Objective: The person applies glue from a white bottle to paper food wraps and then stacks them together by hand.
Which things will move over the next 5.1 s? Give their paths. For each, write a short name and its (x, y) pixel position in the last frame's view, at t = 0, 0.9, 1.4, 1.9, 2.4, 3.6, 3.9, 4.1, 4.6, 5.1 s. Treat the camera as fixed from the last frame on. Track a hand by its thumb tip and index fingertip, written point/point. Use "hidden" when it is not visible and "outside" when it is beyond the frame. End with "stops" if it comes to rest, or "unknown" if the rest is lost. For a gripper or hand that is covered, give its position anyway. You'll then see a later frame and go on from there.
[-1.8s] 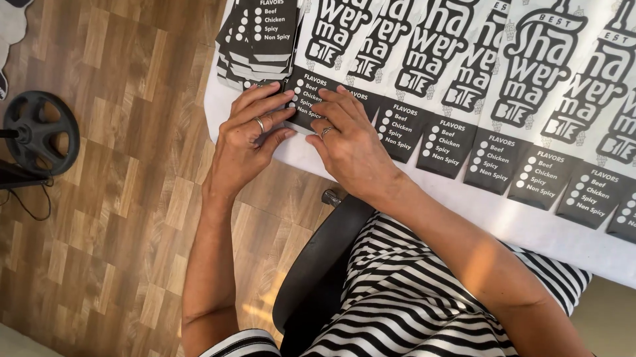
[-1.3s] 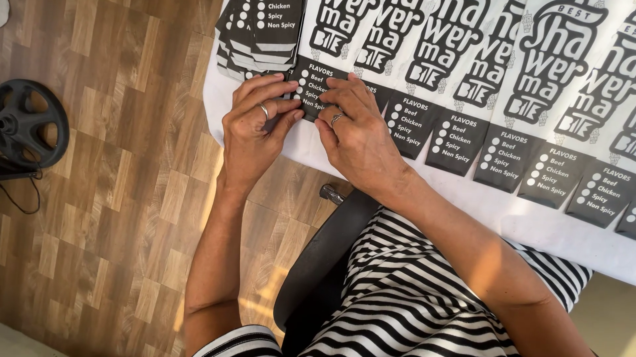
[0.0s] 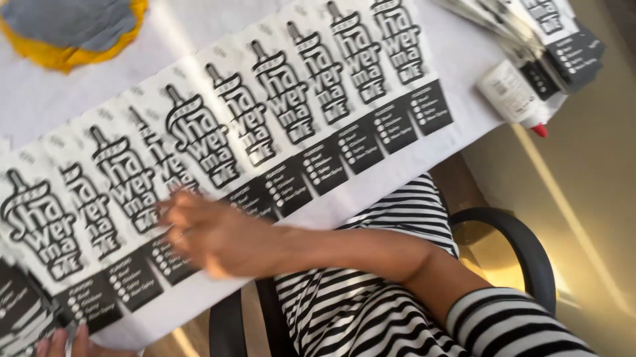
white glue bottle with red tip: (511, 96) (554, 100) (497, 112) (494, 110) (500, 109) (499, 114) (458, 116) (423, 127) (450, 119) (475, 116)
left hand: (88, 317)/(91, 302) (422, 113)/(420, 114) (422, 136)/(416, 113) (428, 138)/(417, 112) (415, 118)/(419, 113) (375, 131)/(377, 126) (380, 155)/(375, 127) (380, 155)/(374, 128) (374, 140)/(377, 129) (371, 127)/(372, 124)
right hand: (173, 257)/(182, 255) (533, 124)/(568, 100) (475, 133)/(503, 118) (470, 133)/(499, 114) (480, 131)/(512, 114) (491, 131)/(509, 114) (447, 134)/(473, 123) (418, 147)/(442, 129) (439, 139)/(463, 123) (471, 131)/(489, 115)

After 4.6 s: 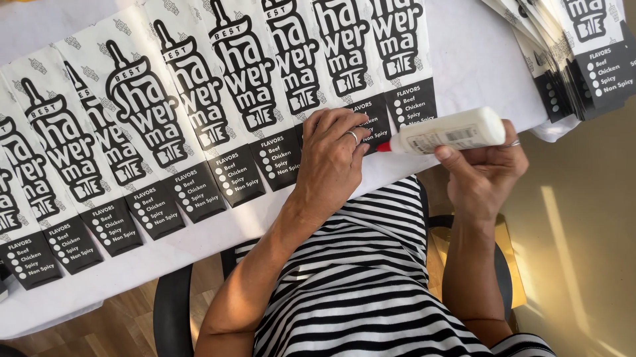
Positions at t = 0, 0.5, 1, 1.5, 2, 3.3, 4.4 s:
white glue bottle with red tip: (447, 133) (480, 129) (395, 143) (421, 136) (409, 139) (354, 154) (291, 169)
left hand: (366, 145)/(370, 134) (361, 134)/(362, 131) (329, 179)/(322, 153) (329, 167)/(324, 150) (304, 155)/(323, 150) (282, 182)/(277, 165) (249, 213)/(235, 189)
right hand: (438, 149)/(466, 132) (475, 142)/(498, 123) (392, 159)/(416, 138) (416, 152)/(446, 134) (403, 155)/(425, 136) (352, 171)/(372, 144) (297, 186)/(308, 161)

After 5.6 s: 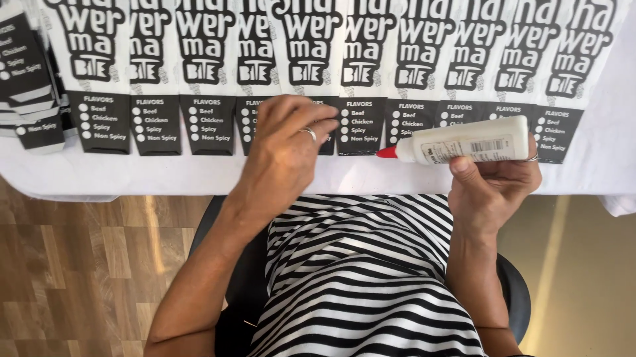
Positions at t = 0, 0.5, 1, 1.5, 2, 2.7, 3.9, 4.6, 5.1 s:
white glue bottle with red tip: (463, 143) (368, 134) (412, 136) (387, 138) (374, 127) (450, 127) (447, 132) (434, 130) (328, 124)
black and white shawarma paper wrap: (311, 48) (311, 48) (311, 48) (311, 48) (295, 39) (305, 44) (321, 48) (317, 47) (314, 48)
left hand: (330, 130)/(334, 121) (308, 167)/(309, 136) (310, 150)/(309, 132) (286, 140)/(308, 134) (262, 149)/(257, 132) (268, 145)/(280, 125) (280, 146)/(307, 118) (284, 146)/(307, 119) (251, 157)/(242, 129)
right hand: (458, 160)/(490, 141) (360, 151)/(388, 136) (405, 153)/(440, 135) (381, 156)/(411, 137) (369, 144)/(403, 125) (445, 141)/(475, 143) (442, 142)/(469, 134) (429, 143)/(459, 133) (325, 144)/(354, 123)

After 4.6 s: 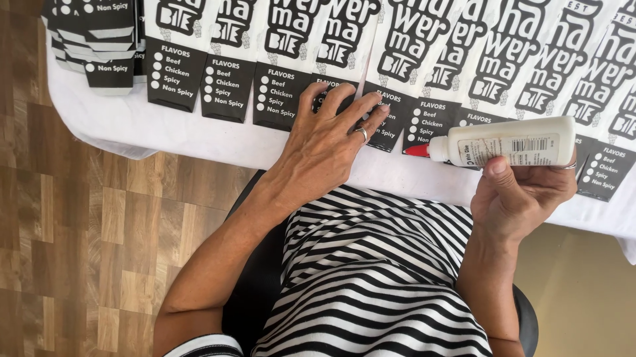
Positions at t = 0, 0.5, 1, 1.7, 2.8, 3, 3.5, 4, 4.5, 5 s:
white glue bottle with red tip: (502, 144) (402, 118) (374, 118) (374, 123) (299, 94) (347, 101) (305, 104) (275, 89) (206, 86) (245, 94)
left hand: (349, 133)/(379, 111) (315, 138)/(315, 108) (314, 141)/(314, 111) (291, 122)/(314, 111) (256, 135)/(263, 108) (265, 124)/(261, 107) (230, 123)/(260, 105) (209, 105)/(201, 98) (198, 137)/(196, 101) (208, 121)/(198, 101)
right hand: (496, 156)/(527, 152) (395, 138)/(430, 122) (369, 138)/(400, 114) (371, 139)/(401, 113) (305, 114)/(317, 110) (348, 122)/(385, 106) (307, 122)/(326, 103) (286, 110)/(311, 89) (220, 104)/(235, 75) (256, 112)/(275, 81)

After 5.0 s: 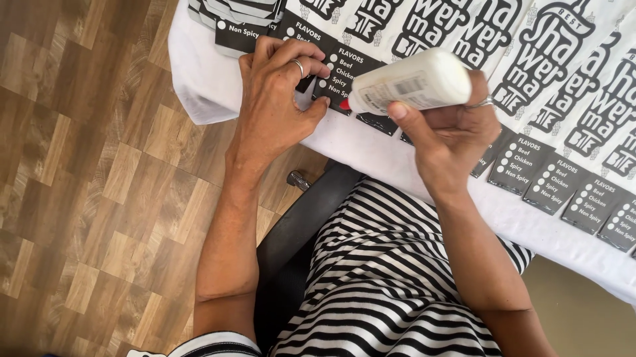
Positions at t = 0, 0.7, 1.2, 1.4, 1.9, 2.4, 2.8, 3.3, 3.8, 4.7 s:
white glue bottle with red tip: (408, 84) (422, 76) (333, 46) (307, 30) (351, 45) (350, 54) (432, 64) outside outside outside
left hand: (324, 101)/(327, 79) (288, 51)/(283, 50) (264, 84)/(279, 57) (263, 88)/(272, 70) (278, 73)/(280, 54) (256, 75)/(279, 54) (255, 73)/(277, 63) (264, 138)/(276, 122) outside (630, 267)/(627, 262)
right hand: (394, 104)/(429, 79) (410, 97)/(449, 83) (320, 71)/(347, 72) (295, 57)/(323, 33) (338, 69)/(369, 50) (336, 76)/(361, 54) (426, 87)/(455, 58) outside outside outside

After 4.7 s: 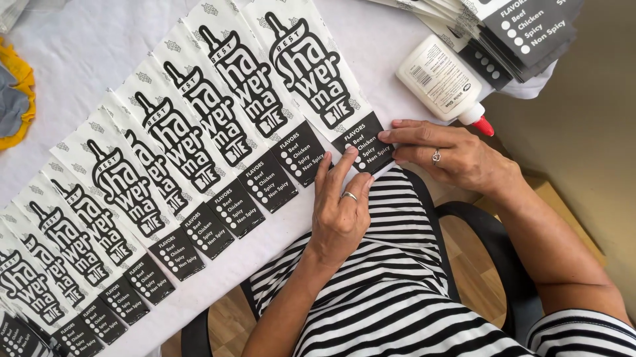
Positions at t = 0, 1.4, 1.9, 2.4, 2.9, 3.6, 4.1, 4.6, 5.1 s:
black and white shawarma paper wrap: (320, 84) (330, 83) (323, 81) (323, 68) stops
black and white shawarma paper wrap: (252, 94) (252, 94) (252, 94) (294, 94) (307, 99) (303, 102) (305, 102) (307, 100) (311, 102)
left hand: (372, 176)/(367, 174) (365, 168)/(363, 159) (347, 182)/(340, 170) (339, 205)/(332, 186) (336, 203)/(331, 199) (332, 196)/(330, 198) (328, 193)/(327, 199) (336, 192)/(325, 186) (326, 210)/(331, 192)
right hand: (396, 158)/(394, 160) (392, 144)/(389, 142) (376, 152)/(361, 149) (344, 197)/(334, 178) (346, 194)/(345, 188) (347, 184)/(354, 184) (340, 182)/(348, 174) (343, 177)/(347, 175) (366, 168)/(343, 180)

